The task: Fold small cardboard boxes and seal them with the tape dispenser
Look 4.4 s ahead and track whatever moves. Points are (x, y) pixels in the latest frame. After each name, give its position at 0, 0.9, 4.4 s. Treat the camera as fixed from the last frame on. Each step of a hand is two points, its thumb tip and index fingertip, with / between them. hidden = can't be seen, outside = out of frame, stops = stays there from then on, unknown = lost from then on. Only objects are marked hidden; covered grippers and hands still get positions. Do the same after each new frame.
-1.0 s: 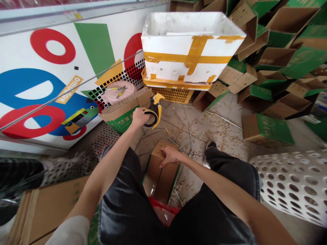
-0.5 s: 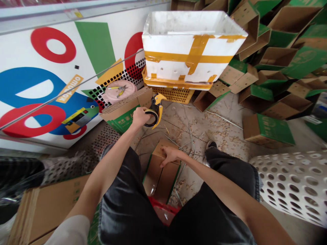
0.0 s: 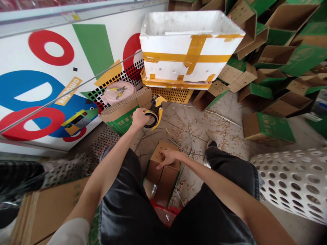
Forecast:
yellow tape dispenser: (154, 113) (151, 110) (161, 120)
left hand: (148, 116)/(149, 115) (148, 115)/(149, 114) (158, 121)/(158, 122)
right hand: (156, 171)/(160, 157) (156, 168)/(160, 154) (205, 112)/(205, 112)

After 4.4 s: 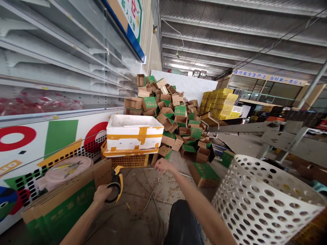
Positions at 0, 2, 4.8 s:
yellow tape dispenser: (115, 186) (147, 170) (146, 187)
small brown and green cardboard box: (72, 208) (84, 187) (119, 219)
left hand: (112, 188)/(112, 190) (68, 198)/(61, 194) outside/(97, 242)
right hand: (148, 166)/(149, 167) (145, 168)/(148, 168) (144, 203)/(148, 195)

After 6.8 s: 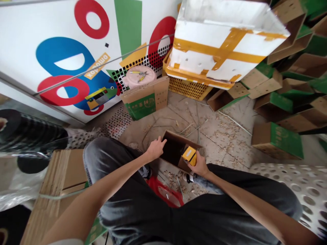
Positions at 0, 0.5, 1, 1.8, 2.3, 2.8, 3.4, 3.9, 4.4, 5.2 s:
yellow tape dispenser: (189, 155) (191, 154) (189, 156) (189, 156) (181, 151) (211, 135) (186, 143) (183, 145) (178, 149) (181, 148)
left hand: (161, 148)/(165, 141) (161, 150)/(165, 138) (167, 130)/(162, 134) (176, 148)/(169, 147) (170, 151)/(166, 152) (172, 142)/(174, 136) (173, 143)/(170, 145) (175, 140)/(174, 137) (175, 137)/(173, 138) (173, 133)/(176, 134)
right hand: (188, 161)/(193, 155) (189, 161)/(193, 155) (188, 162)/(192, 154) (188, 163)/(192, 156) (183, 159)/(186, 154) (204, 135)/(213, 137) (184, 142)/(191, 144) (180, 149)/(188, 146) (177, 154)/(182, 148) (177, 153)/(185, 148)

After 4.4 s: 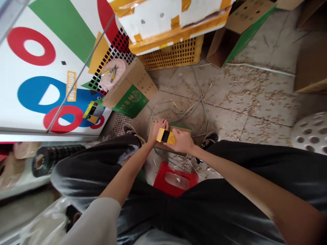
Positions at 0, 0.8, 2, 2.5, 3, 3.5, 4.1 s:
yellow tape dispenser: (166, 137) (168, 135) (162, 135) (160, 134) (160, 134) (159, 133) (165, 133)
left hand: (167, 123)/(167, 125) (160, 121)/(165, 120) (157, 131)/(151, 133) (151, 126)/(156, 131) (154, 127)/(155, 130) (153, 126)/(154, 130) (134, 124)/(135, 125)
right hand: (164, 143)/(171, 134) (164, 141)/(172, 134) (159, 141)/(168, 134) (157, 140)/(165, 133) (157, 140)/(165, 134) (156, 140)/(165, 133) (160, 139)/(170, 131)

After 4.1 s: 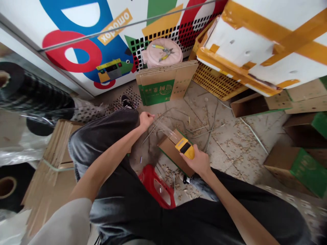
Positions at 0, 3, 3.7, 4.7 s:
yellow tape dispenser: (185, 149) (180, 143) (179, 146) (178, 147)

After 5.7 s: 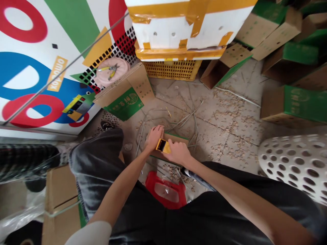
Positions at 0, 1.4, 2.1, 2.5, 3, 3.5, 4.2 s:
yellow tape dispenser: (163, 146) (217, 167) (201, 157) (198, 153) (198, 114) (186, 102) (181, 103)
small brown and green cardboard box: (168, 147) (168, 149) (169, 149) (168, 149) (168, 150) (151, 140) (146, 135)
left hand: (162, 131)/(165, 128) (163, 131)/(162, 133) (163, 131)/(162, 133) (163, 131)/(162, 133) (170, 138)/(166, 130) (149, 138)/(150, 129) (141, 128)/(135, 117)
right hand: (163, 153)/(170, 144) (220, 173)/(222, 164) (186, 155)/(188, 153) (190, 155)/(193, 152) (190, 111)/(200, 114) (177, 99)/(188, 102) (172, 102)/(185, 104)

